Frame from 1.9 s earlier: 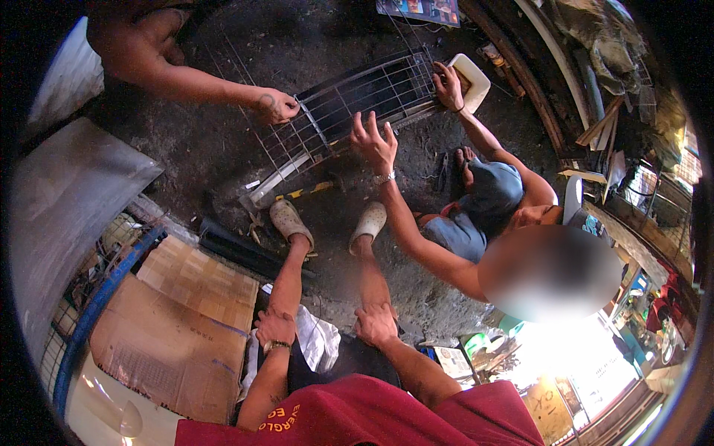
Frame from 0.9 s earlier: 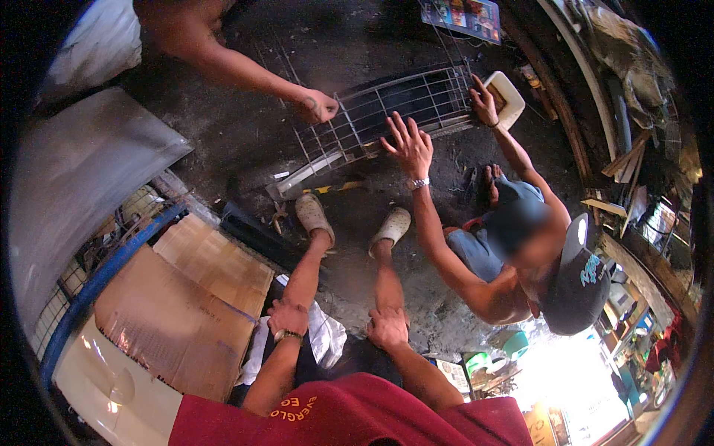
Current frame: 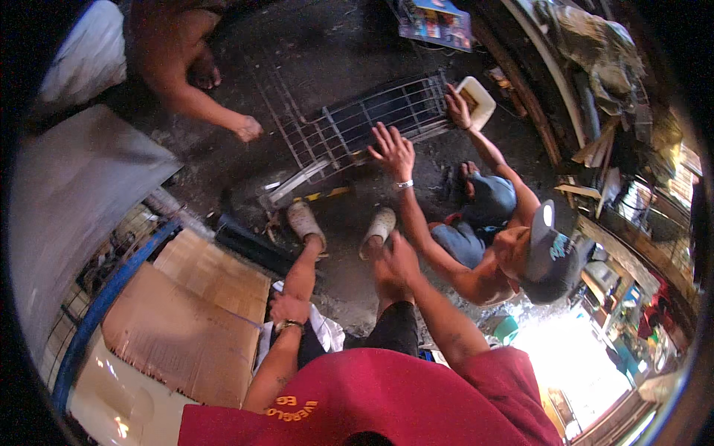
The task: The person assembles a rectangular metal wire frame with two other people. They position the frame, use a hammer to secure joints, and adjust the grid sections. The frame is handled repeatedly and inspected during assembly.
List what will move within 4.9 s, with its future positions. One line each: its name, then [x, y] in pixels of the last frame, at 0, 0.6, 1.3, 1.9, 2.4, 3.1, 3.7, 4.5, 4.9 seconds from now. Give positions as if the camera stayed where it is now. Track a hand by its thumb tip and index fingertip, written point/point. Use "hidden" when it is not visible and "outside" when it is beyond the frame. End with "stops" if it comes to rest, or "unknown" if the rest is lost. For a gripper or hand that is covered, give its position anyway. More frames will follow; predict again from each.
bent wire grid panel: [366, 120] [373, 127] [369, 124] [396, 115] [402, 114] [402, 111] [405, 106] [405, 110] [406, 101]
left hand: [300, 300]/[287, 300] [277, 146]/[278, 152] [276, 144]/[291, 149] [300, 139]/[315, 143] [326, 134]/[318, 125] [329, 138]/[322, 132] [324, 136]/[315, 133] [323, 130]/[316, 129] [321, 127]/[318, 126]
right hand: [387, 246]/[392, 232] [448, 95]/[449, 89] [449, 87]/[453, 91] [474, 79]/[476, 77] [484, 78]/[486, 75] [482, 84]/[484, 82] [477, 81]/[480, 80] [482, 82]/[483, 78] [452, 106]/[453, 88]

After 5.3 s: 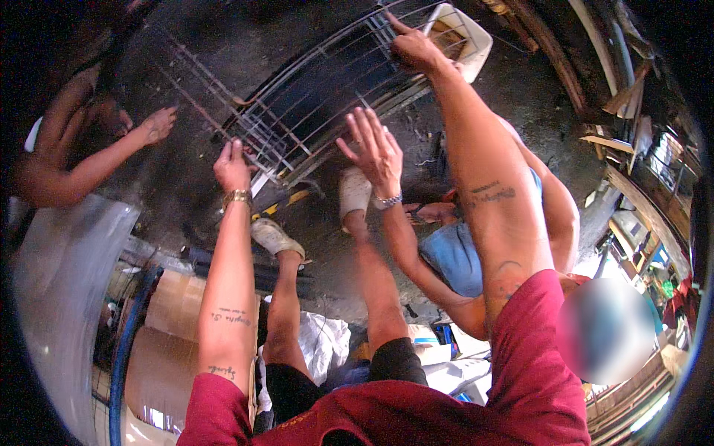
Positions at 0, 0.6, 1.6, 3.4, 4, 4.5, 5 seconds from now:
bent wire grid panel: [330, 78] [322, 84] [322, 87] [318, 92] stops
left hand: [237, 139]/[238, 136] [246, 135]/[247, 133] [252, 125]/[257, 127] [193, 316]/[191, 301] [213, 343]/[210, 329] [206, 332]/[203, 319] [192, 340]/[192, 330]
right hand: [403, 47]/[397, 43] [266, 129]/[258, 97] [259, 132]/[257, 108] [384, 389]/[391, 376] [379, 394]/[384, 381] [385, 401]/[394, 386] [377, 401]/[380, 387]

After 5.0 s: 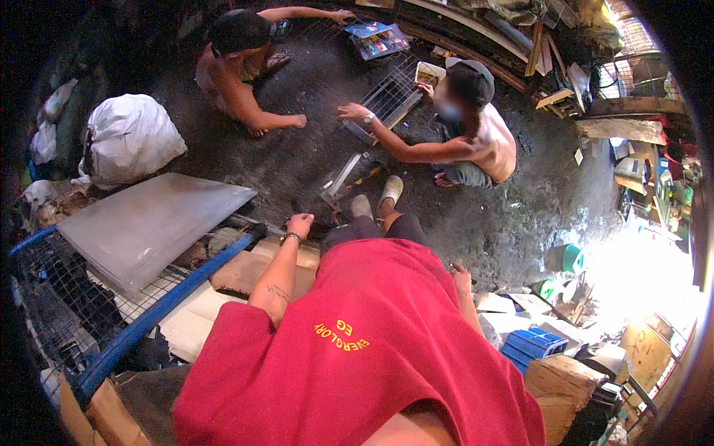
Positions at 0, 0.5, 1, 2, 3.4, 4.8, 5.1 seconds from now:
left hand: [312, 215]/[311, 217] [290, 217]/[289, 219] [270, 186]/[267, 187] [241, 117]/[242, 116] [253, 110]/[258, 110] [269, 95]/[271, 96] [289, 47]/[296, 48]
right hand: [452, 273]/[451, 265] [452, 202]/[450, 191] [443, 230]/[443, 222] [290, 243]/[299, 240] [303, 383]/[318, 402] [310, 373]/[321, 396] [302, 370]/[316, 396]

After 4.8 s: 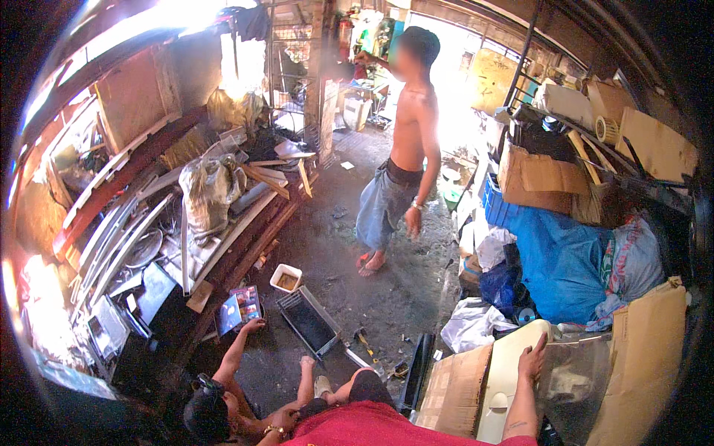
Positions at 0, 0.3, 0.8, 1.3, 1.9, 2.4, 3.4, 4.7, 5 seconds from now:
left hand: [297, 398]/[296, 398] [278, 358]/[278, 355] [269, 332]/[270, 327] [285, 390]/[286, 384] outside outside outside [299, 354]/[297, 360] [294, 331]/[288, 341]
right hand: [532, 348]/[546, 332] [530, 351]/[546, 333] [532, 349]/[547, 334] [530, 351]/[546, 334] [534, 348]/[549, 332] [535, 347]/[549, 332] [536, 345]/[550, 330] [416, 407]/[417, 397] outside

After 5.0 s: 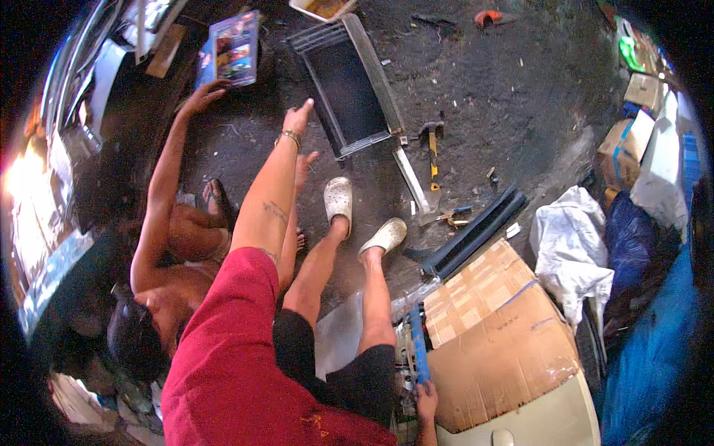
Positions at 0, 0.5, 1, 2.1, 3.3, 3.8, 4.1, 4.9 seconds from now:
black rectangular frame with wire ends: [345, 89] [369, 93] hidden hidden [309, 55] [349, 65] [341, 70] [344, 88]
left hand: [311, 100]/[301, 110] [398, 68]/[384, 80] unknown
right hand: [417, 385]/[421, 379] [398, 376]/[402, 368] [458, 308]/[459, 300] [466, 325]/[467, 314] [593, 218]/[588, 208] [488, 59]/[481, 59] [412, 45]/[403, 48] [410, 61]/[417, 68]

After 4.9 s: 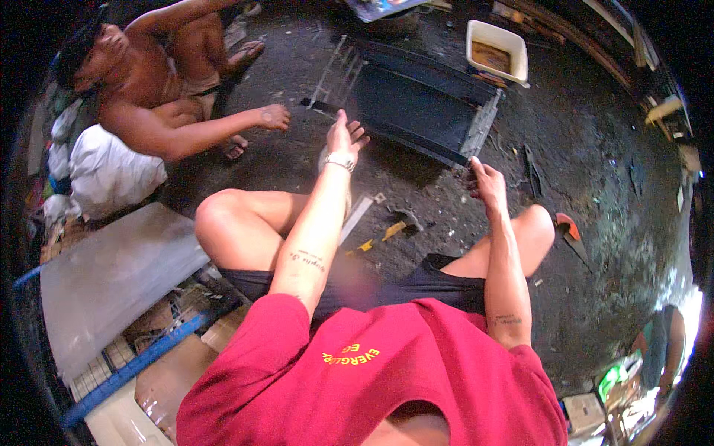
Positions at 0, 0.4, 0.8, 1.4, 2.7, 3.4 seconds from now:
black rectangular frame with wire ends: [404, 103] [407, 104] [403, 103] [406, 103] [429, 115] [453, 150]
left hand: [336, 112]/[345, 119] [299, 100]/[316, 107] [303, 98]/[315, 101] [303, 97]/[312, 101] [338, 123]/[325, 118] [360, 126]/[360, 129]
right hand: [473, 159]/[471, 172] [475, 156]/[476, 170] [472, 151]/[471, 163] [474, 154]/[472, 170] [518, 140]/[512, 140] [519, 200]/[516, 193]

